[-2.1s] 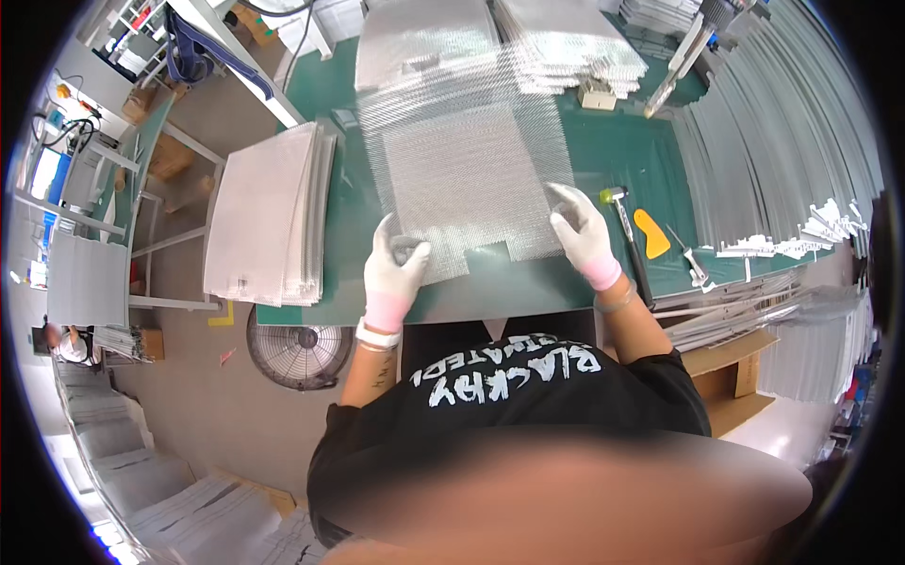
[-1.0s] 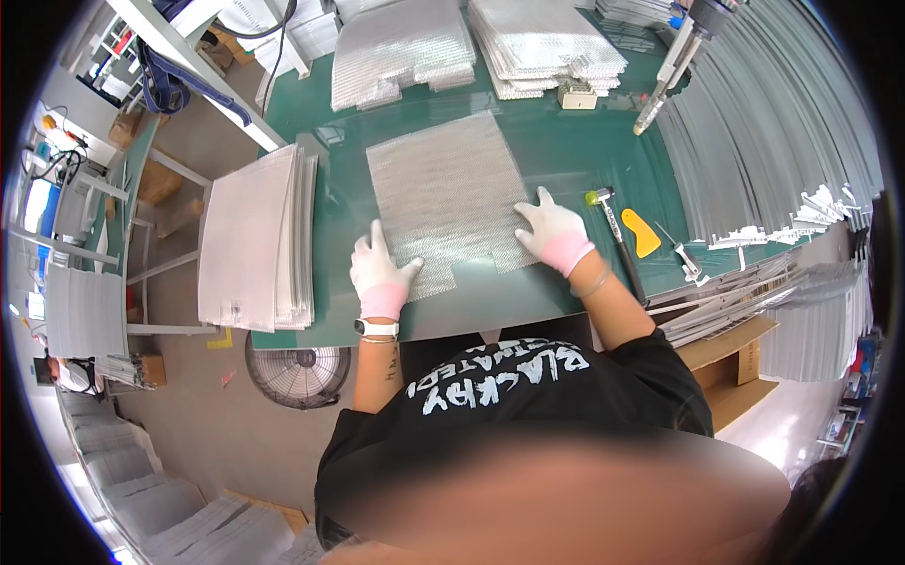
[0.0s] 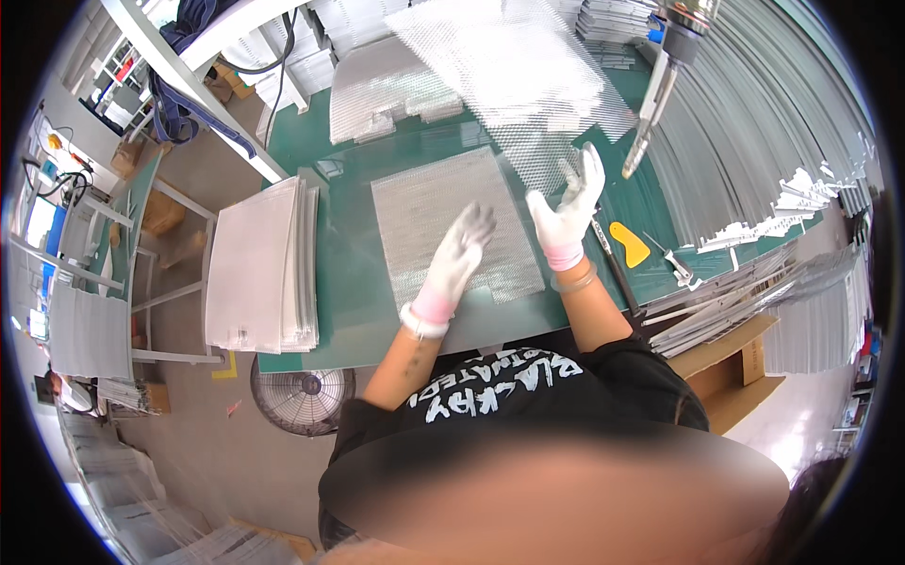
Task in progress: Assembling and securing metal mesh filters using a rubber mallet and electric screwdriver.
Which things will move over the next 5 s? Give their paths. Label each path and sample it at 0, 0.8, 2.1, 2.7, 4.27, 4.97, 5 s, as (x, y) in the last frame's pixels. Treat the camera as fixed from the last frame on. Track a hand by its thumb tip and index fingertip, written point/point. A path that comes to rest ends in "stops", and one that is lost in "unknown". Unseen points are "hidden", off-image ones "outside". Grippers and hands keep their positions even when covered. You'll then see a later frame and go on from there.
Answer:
notched metal mesh sheet: (516, 78) (433, 212) (461, 232) (468, 258) (471, 280) stops
olive-grey filter latch: hidden hidden (561, 118) (559, 166) (501, 362) stops
left hand: (484, 243)/(480, 207) (406, 288)/(361, 260) (430, 302)/(416, 257) (441, 349)/(458, 349) (422, 367)/(433, 359) (481, 355)/(488, 360) (486, 353)/(493, 363)
right hand: (527, 192)/(585, 153) (531, 261)/(545, 204) (558, 142)/(558, 127) (566, 176)/(575, 171) (505, 356)/(503, 359) (514, 339)/(510, 346) (521, 332)/(515, 341)

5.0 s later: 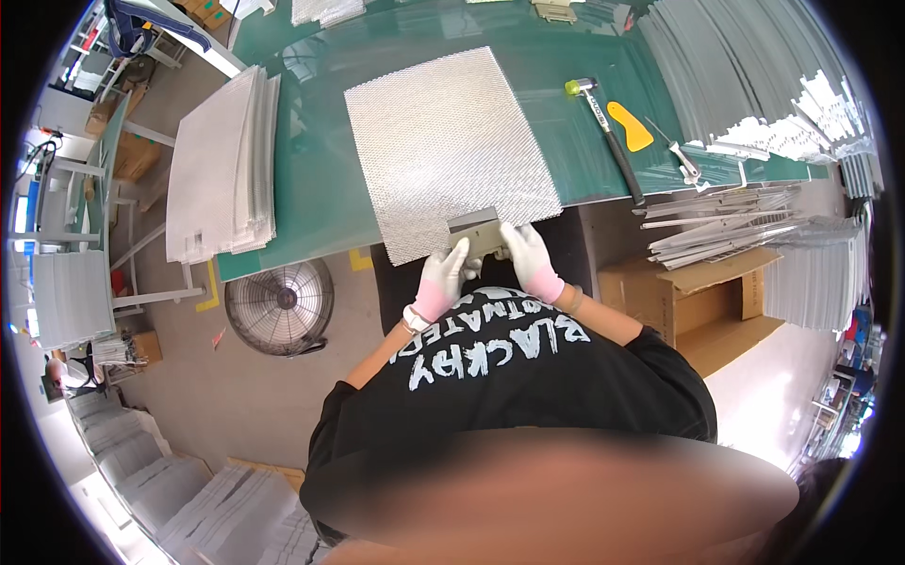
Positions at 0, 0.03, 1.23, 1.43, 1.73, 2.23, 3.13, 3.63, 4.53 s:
notched metal mesh sheet: (447, 148) (447, 148) (481, 157) (486, 156) (493, 153) (517, 158) (500, 109) stops
olive-grey filter latch: (478, 239) (482, 238) (552, 251) (559, 256) (566, 244) (580, 247) (522, 190) stops
bendable aluminium frame strip: hidden hidden hidden hidden hidden hidden (724, 212) (679, 228) (658, 223)
left hand: (459, 243)/(469, 251) (466, 241)/(475, 254) (523, 230)/(529, 187) unknown
right hand: (498, 225)/(493, 234) (506, 218)/(499, 228) (537, 231)/(528, 231) (537, 232)/(529, 230) (512, 215)/(499, 221) (534, 226)/(523, 233) (642, 223)/(636, 219) (542, 243)/(542, 238) (676, 212)/(673, 219)

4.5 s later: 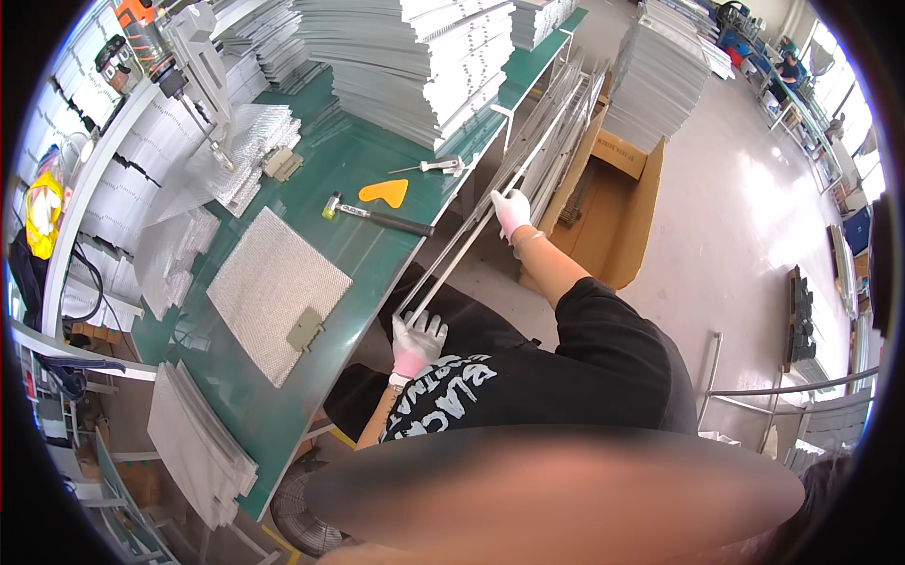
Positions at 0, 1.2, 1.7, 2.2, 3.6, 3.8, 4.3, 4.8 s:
notched metal mesh sheet: (276, 290) (276, 290) (276, 290) (276, 290) (276, 290) (276, 290) (233, 304) (157, 329)
olive-grey filter latch: (304, 329) (304, 329) (304, 329) (304, 329) (304, 329) (304, 329) (270, 351) (216, 422)
bendable aluminium frame strip: (488, 215) (396, 308) (402, 340) (412, 337) (385, 316) (400, 303) (394, 311) (370, 339)
left hand: (391, 314)/(414, 307) (263, 407)/(259, 391) (340, 340)/(351, 323) (313, 272)/(325, 262) (328, 317)/(324, 300) (304, 385)/(308, 364) (257, 397)/(235, 384) (221, 464)/(199, 445)
right hand: (494, 191)/(500, 196) (302, 210)/(303, 225) (332, 312)/(321, 292) (350, 291)/(338, 267) (297, 291)/(301, 287) (319, 275)/(323, 277) (320, 265)/(317, 267) (269, 290)/(269, 287)

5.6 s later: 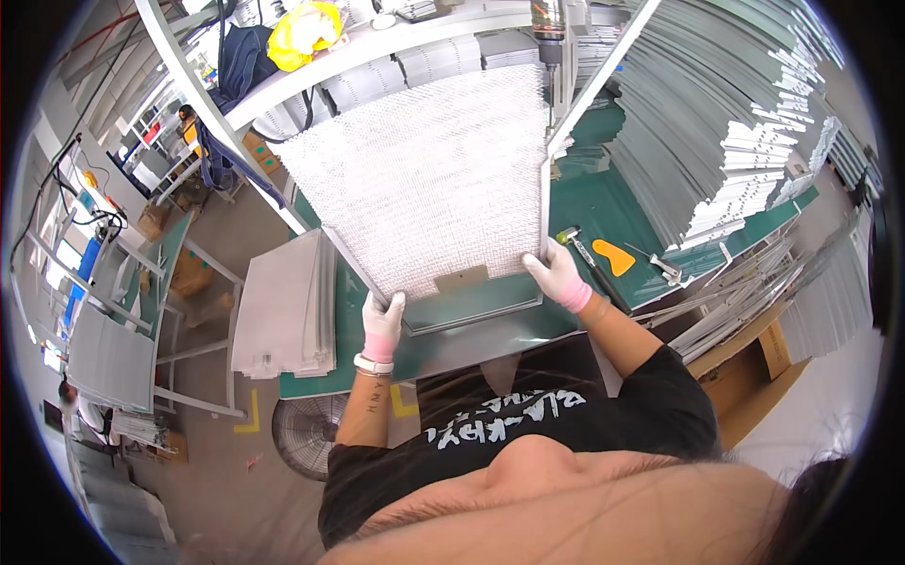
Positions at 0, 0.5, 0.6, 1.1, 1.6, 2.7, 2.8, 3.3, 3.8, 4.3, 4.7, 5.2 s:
notched metal mesh sheet: (431, 191) (446, 219) (454, 241) (455, 255) (503, 382) (477, 336) (469, 278) (457, 258) (457, 261) (454, 250) (464, 305) (502, 382)
olive-grey filter latch: (461, 278) (466, 294) (470, 303) (463, 300) (473, 310) (464, 291) (464, 290) (460, 286) (469, 293) (470, 305) (471, 309) (473, 315)
bendable aluminium frame strip: (544, 233) (543, 259) (542, 267) (538, 255) (556, 296) (539, 269) (602, 182) (525, 245) (539, 254) (545, 258) (635, 201) (557, 295)
left hand: (401, 291)/(392, 274) (367, 263)/(357, 247) (379, 278)/(366, 260) (348, 268)/(345, 249) (437, 362)/(450, 338) (352, 334)/(402, 330) (347, 327)/(364, 294) (358, 274)/(349, 260) (355, 284)/(333, 266) (434, 330)/(395, 322) (435, 354)/(432, 329) (424, 355)/(438, 333)
right hand: (525, 254)/(522, 234) (535, 210)/(531, 189) (534, 229)/(530, 208) (546, 186)/(531, 176) (621, 375)/(596, 339) (567, 273)/(574, 277) (550, 209)/(554, 221) (536, 179)/(536, 180) (538, 187)/(554, 208) (535, 175)/(535, 179) (572, 216)/(566, 228) (616, 324)/(593, 325)

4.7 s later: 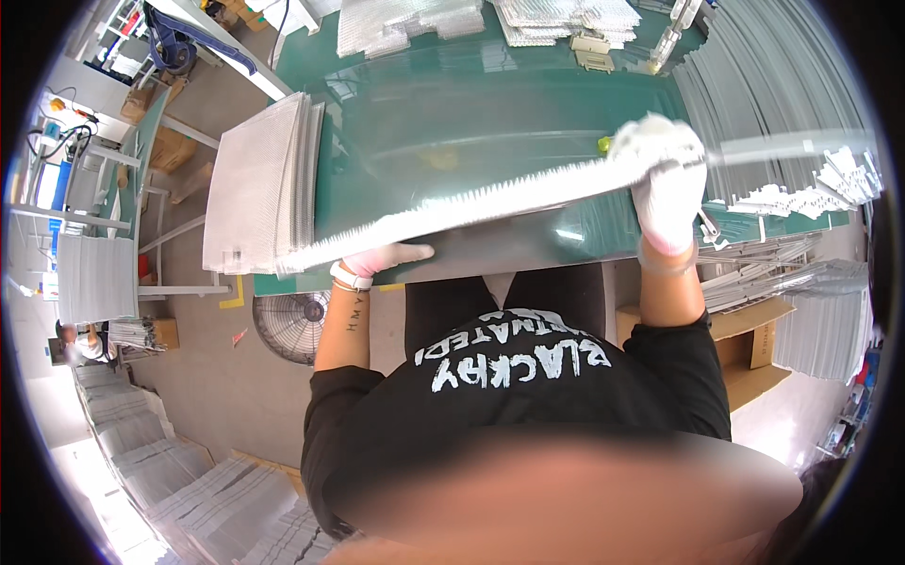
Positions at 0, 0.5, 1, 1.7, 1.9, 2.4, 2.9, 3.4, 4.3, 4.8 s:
notched metal mesh sheet: (474, 205) (504, 310) (512, 313) (491, 227) (470, 153) (505, 191) (514, 294) (504, 324) (504, 317) (507, 287)
olive-grey filter latch: (483, 216) (485, 224) (487, 226) (482, 218) (480, 215) (487, 219) (493, 223) (483, 224) (481, 241) (487, 237)
bendable aluminium frame strip: (721, 155) (596, 228) (600, 229) (743, 187) (592, 180) (738, 164) (636, 276) (630, 305) (643, 310) (648, 274)
yellow plastic scraper: (658, 182) (658, 182) (658, 182) (658, 182) (658, 182) (658, 182) (652, 187) (524, 202) (518, 198) (515, 197)
left hand: (430, 253)/(430, 220) (417, 251)/(437, 227) (414, 262)/(450, 236) (359, 288)/(370, 256) (328, 174)/(319, 154) (330, 235)/(332, 208) (312, 357)/(367, 328) (349, 389)/(385, 367) (344, 358)/(390, 338) (374, 339)/(380, 314)
right hand: (660, 155)/(640, 160) (676, 332)/(640, 302) (692, 326)/(640, 305) (664, 170)/(640, 172) (624, 95)/(635, 119) (677, 157)/(638, 136) (648, 182)/(651, 163) (533, 208)/(534, 201) (536, 210)/(530, 209) (525, 209)/(530, 200)

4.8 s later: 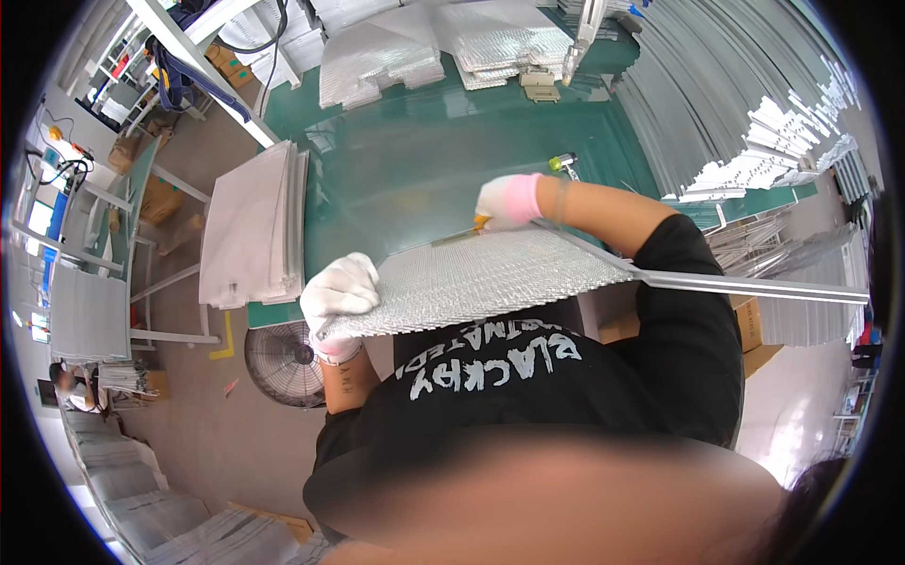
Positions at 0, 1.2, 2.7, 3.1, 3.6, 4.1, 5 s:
notched metal mesh sheet: (474, 278) (504, 298) (475, 180) (463, 160) (466, 179) (452, 197) (443, 183)
olive-grey filter latch: (452, 237) hidden (476, 213) (480, 220) (485, 228) (467, 236) (457, 238)
bendable aluminium frame strip: (594, 250) (627, 276) (640, 111) (568, 175) (579, 182) (559, 203) (552, 194)
yellow plastic scraper: (482, 220) (432, 240) hidden hidden (616, 192) stops
left hand: (363, 329)/(367, 311) (365, 355)/(412, 341) (365, 203)/(363, 190) (349, 184)/(336, 165) (372, 194)/(366, 179) (374, 180)/(302, 158) (345, 150)/(315, 133)
right hand: (492, 231)/(496, 223) (440, 244)/(449, 240) (580, 144)/(577, 134) (562, 125)/(634, 52) (571, 120)/(536, 89) (509, 154)/(458, 133) (500, 128)/(439, 110)

